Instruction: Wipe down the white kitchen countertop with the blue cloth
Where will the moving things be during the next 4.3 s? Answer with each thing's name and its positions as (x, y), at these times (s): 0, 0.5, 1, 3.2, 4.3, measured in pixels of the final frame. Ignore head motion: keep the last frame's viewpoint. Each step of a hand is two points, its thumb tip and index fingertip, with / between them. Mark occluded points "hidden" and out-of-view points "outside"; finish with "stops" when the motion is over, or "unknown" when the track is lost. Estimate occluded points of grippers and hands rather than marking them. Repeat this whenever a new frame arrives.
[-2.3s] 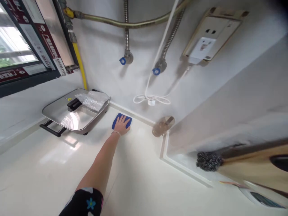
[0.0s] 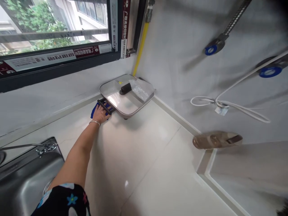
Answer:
blue cloth: (101, 110) (72, 123) (87, 157) (182, 138) (191, 151)
left hand: (110, 114)/(110, 108) (86, 120)/(80, 114) (98, 161)/(97, 147) (191, 147)/(192, 137) (200, 159)/(202, 152)

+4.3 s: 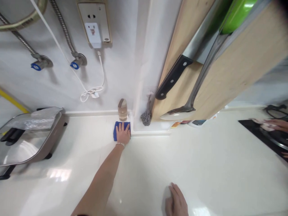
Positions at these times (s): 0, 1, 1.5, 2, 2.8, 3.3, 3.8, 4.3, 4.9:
blue cloth: (122, 131) (130, 156) (137, 146) (165, 164) (167, 153) (189, 143) (184, 132) (188, 149) (153, 193)
left hand: (129, 130)/(128, 124) (140, 164)/(141, 151) (148, 147)/(143, 137) (163, 162)/(161, 151) (100, 170)/(94, 163) (100, 169)/(94, 162) (101, 169)/(93, 163) (102, 171)/(95, 163) (103, 172)/(96, 163)
right hand: (169, 198)/(170, 188) (170, 199)/(170, 188) (172, 198)/(170, 186) (175, 199)/(173, 187) (160, 154)/(159, 144) (184, 141)/(184, 134) (180, 131)/(180, 124) (183, 149)/(184, 140) (146, 195)/(147, 178)

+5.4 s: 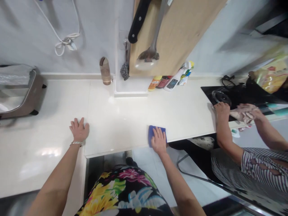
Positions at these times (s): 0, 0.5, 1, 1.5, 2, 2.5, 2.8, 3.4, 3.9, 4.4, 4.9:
blue cloth: (157, 136) (180, 132) (126, 135) (82, 149) (138, 128) (162, 116) (138, 108) (104, 100) (103, 95) (118, 112) (136, 129)
left hand: (87, 124)/(83, 119) (56, 143)/(46, 140) (58, 144)/(48, 141) (58, 146)/(49, 142) (56, 145)/(46, 142) (54, 143)/(45, 141) (55, 143)/(45, 139) (55, 145)/(46, 143) stops
right hand: (153, 138)/(153, 129) (175, 131)/(180, 125) (122, 138)/(122, 128) (76, 156)/(73, 146) (135, 131)/(133, 124) (159, 114)/(162, 109) (134, 107)/(138, 102) (100, 102)/(100, 96) (99, 96)/(100, 90) (115, 115)/(113, 109) (134, 133)/(130, 125)

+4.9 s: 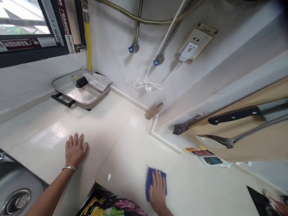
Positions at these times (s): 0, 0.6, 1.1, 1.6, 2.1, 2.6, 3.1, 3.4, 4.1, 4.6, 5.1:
blue cloth: (156, 184) (136, 128) (137, 114) (126, 118) (114, 142) (124, 119) (118, 103) (107, 108) (98, 152) (114, 165) (119, 158)
left hand: (85, 144)/(81, 135) (85, 144)/(81, 136) (84, 144)/(81, 133) (84, 144)/(80, 136) (84, 145)/(81, 137) (83, 146)/(81, 136) (84, 148)/(81, 135) (84, 148)/(81, 137) (79, 148)/(76, 138) (84, 146)/(82, 138) (84, 145)/(81, 138)
right hand: (151, 185)/(153, 173) (132, 129)/(133, 122) (134, 114)/(136, 109) (123, 117)/(126, 112) (107, 146)/(108, 135) (120, 120)/(122, 114) (114, 102)/(118, 99) (103, 108)/(104, 103) (94, 159)/(89, 148) (106, 176)/(110, 161) (122, 161)/(120, 156)

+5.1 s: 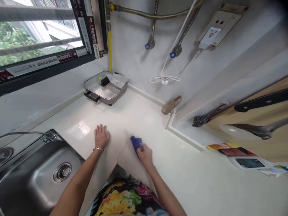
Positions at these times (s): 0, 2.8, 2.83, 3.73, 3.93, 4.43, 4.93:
blue cloth: (137, 145) (223, 161) (223, 160) (208, 164) (197, 173) (202, 180) (211, 156)
right hand: (140, 147)/(138, 144) (214, 156)/(218, 151) (214, 157)/(218, 151) (201, 162)/(206, 156) (189, 172)/(195, 164) (191, 178)/(199, 171) (203, 153)/(208, 148)

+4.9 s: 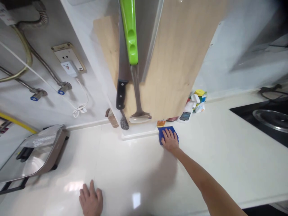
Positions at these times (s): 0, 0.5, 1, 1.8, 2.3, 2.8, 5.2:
blue cloth: (168, 136) (164, 153) (120, 177) outside outside outside outside
left hand: (96, 190)/(91, 182) (96, 194)/(92, 185) (101, 208)/(98, 195) outside outside outside outside
right hand: (163, 139)/(163, 131) (158, 157)/(159, 146) (117, 185)/(114, 171) outside outside outside outside

